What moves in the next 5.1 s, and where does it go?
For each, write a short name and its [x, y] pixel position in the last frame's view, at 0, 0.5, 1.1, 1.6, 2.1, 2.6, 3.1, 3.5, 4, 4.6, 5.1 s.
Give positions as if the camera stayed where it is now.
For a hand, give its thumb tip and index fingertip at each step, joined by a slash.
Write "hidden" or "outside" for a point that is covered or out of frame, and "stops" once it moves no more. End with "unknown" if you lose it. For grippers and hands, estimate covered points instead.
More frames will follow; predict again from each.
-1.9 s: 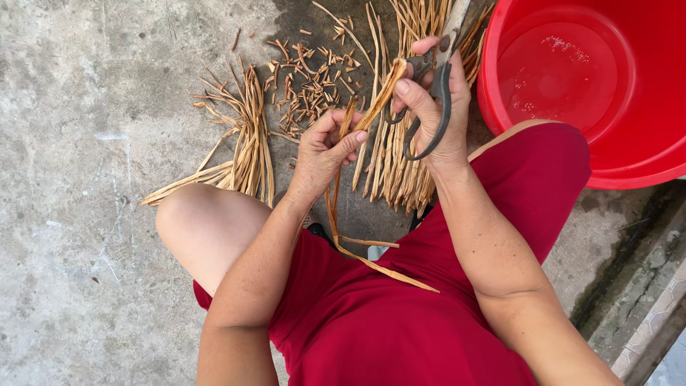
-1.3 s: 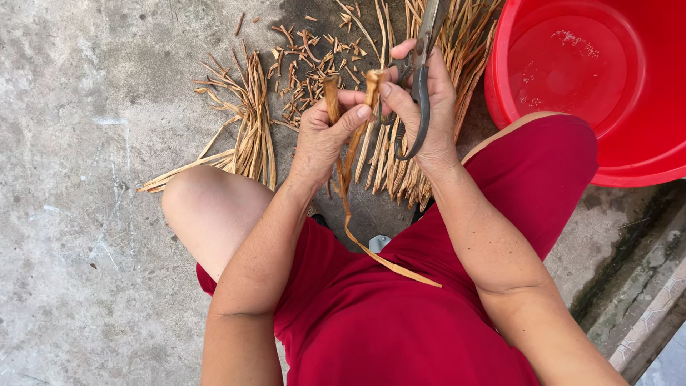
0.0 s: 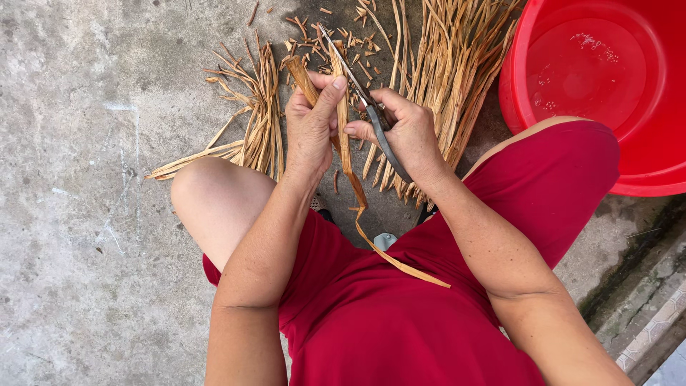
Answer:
large dark-handled scissors: [371, 105] [413, 71] [392, 55] [385, 42] [334, 67] [335, 57] [349, 47] [495, 6] [634, 42] [596, 13] outside
small bunch of dried plant stalks: [344, 148] [353, 147] [344, 136] [341, 126] [319, 113] [325, 105] [329, 94] [272, 20] hidden hidden hidden
left hand: [336, 81]/[333, 87] [363, 90]/[361, 92] [371, 111]/[362, 85] [341, 88]/[341, 77] [292, 43]/[295, 42] [301, 33]/[304, 36] [316, 28]/[318, 31] outside [462, 6]/outside [389, 124]/[421, 106] [216, 72]/[201, 61]
right hand: [346, 133]/[363, 101] [379, 94]/[394, 64] [356, 81]/[373, 49] [347, 70]/[364, 34] [311, 106]/[336, 50] [305, 97]/[334, 44] [327, 81]/[344, 47] outside outside/[649, 5] outside outside

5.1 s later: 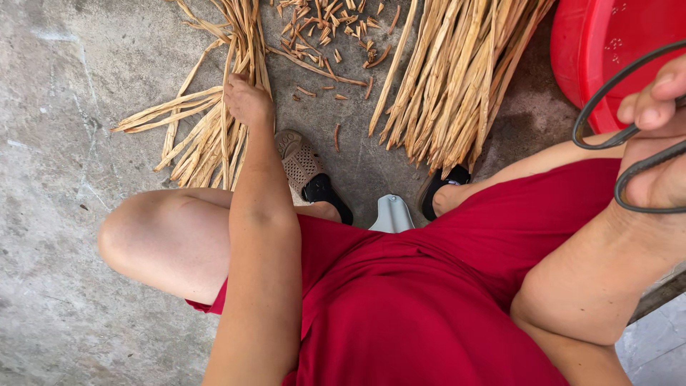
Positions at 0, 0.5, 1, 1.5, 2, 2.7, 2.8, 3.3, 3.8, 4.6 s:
large dark-handled scissors: [643, 134] [644, 116] outside [528, 127] [497, 126] [466, 163] [463, 157] [468, 151] [447, 160] [403, 131]
small bunch of dried plant stalks: hidden hidden [263, 54] [359, 125] [453, 147] [306, 142] [318, 145] [321, 136] [361, 136] [394, 145]
left hand: [257, 84]/[240, 72] [252, 85]/[243, 80] [269, 59]/[276, 64] [368, 133]/[375, 110] [423, 200]/[429, 128] [305, 127]/[329, 97] [319, 136]/[343, 110] [321, 132]/[340, 103] [369, 146]/[375, 129] [415, 198]/[420, 179]
right hand: [685, 100]/[663, 103] outside/[665, 78] outside [466, 162]/[492, 117] [430, 163]/[460, 131] [420, 200]/[449, 140] [427, 196]/[451, 141] [428, 188]/[448, 152] [413, 209]/[444, 155] [370, 179]/[385, 128]

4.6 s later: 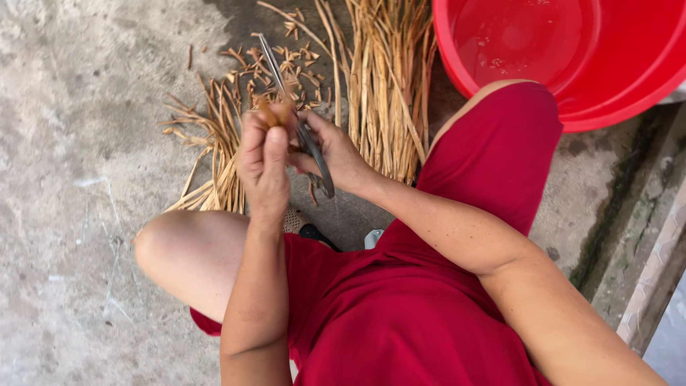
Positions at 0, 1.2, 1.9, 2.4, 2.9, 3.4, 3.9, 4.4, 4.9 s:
large dark-handled scissors: [296, 120] [315, 212] [391, 41] [392, 52] [353, 87] [346, 94] [356, 82] [381, 55] [384, 49]
small bunch of dried plant stalks: [277, 118] [245, 123] [302, 135] [321, 117] [299, 119] [311, 116] [321, 113] [332, 109] [327, 105]
left hand: [278, 128]/[287, 123] [167, 38]/[182, 25] [308, 96]/[312, 88] [339, 109]/[338, 95] [301, 86]/[298, 86] [312, 84]/[311, 84] [328, 84]/[325, 85] [321, 86]/[329, 68] [331, 83]/[336, 65]
right hand: [285, 158]/[286, 123] [334, 221]/[308, 204] [360, 80]/[374, 46] [358, 81]/[375, 47] [333, 122]/[339, 80] [329, 127]/[336, 94] [342, 111]/[348, 99] [351, 90]/[358, 67] [355, 74]/[364, 52]

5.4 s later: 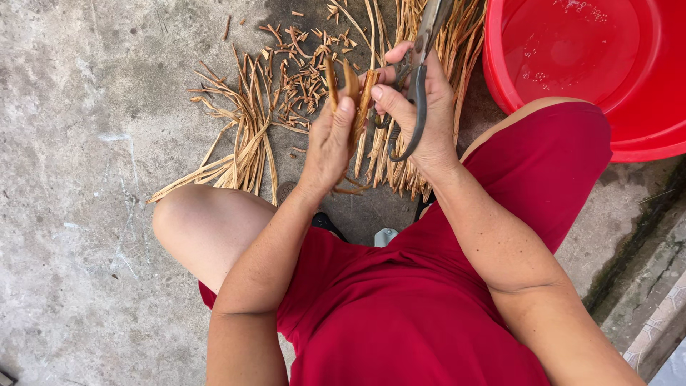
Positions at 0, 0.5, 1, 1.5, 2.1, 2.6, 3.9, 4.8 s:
large dark-handled scissors: [417, 62] [415, 56] [419, 57] [358, 94] [359, 95] [372, 80] [403, 50] [353, 83]
small bunch of dried plant stalks: [348, 118] [344, 124] [347, 125] [329, 120] [337, 121] [336, 117] [342, 117] [319, 111]
left hand: [344, 102]/[361, 83] [361, 113]/[362, 109] [358, 107]/[357, 98] [323, 80]/[324, 77] [329, 79]/[330, 81] [338, 83]/[339, 82] [359, 97]/[355, 88] [321, 69]/[326, 66]
right hand: [377, 91]/[392, 58] [378, 85]/[386, 53] [374, 82]/[394, 50] [334, 129]/[355, 82] [334, 128]/[355, 91] [346, 99]/[361, 83] [364, 78]/[378, 46] [330, 124]/[355, 68]

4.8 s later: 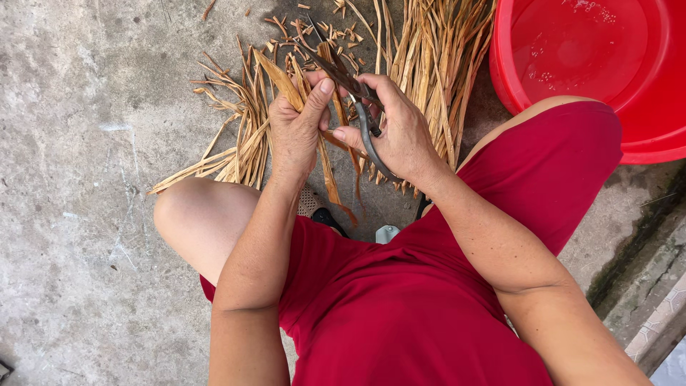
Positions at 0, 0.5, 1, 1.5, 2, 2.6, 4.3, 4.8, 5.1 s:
large dark-handled scissors: [357, 96] [355, 98] [373, 74] [478, 71] [620, 76] [572, 73] hidden hidden hidden
small bunch of dried plant stalks: [322, 123] [321, 122] [315, 117] [300, 112] [469, 84] hidden hidden hidden hidden
left hand: [325, 82]/[330, 79] [323, 83]/[329, 82] [318, 76]/[332, 76] [303, 66]/[310, 66] [488, 105]/[503, 102] [409, 166]/[447, 141] unknown
right hand: [333, 137]/[359, 81] [332, 133]/[350, 94] [348, 97]/[361, 80] [441, 52]/[453, 43] [636, 26]/[622, 45] [589, 44]/[583, 47] [385, 47]/outside unknown

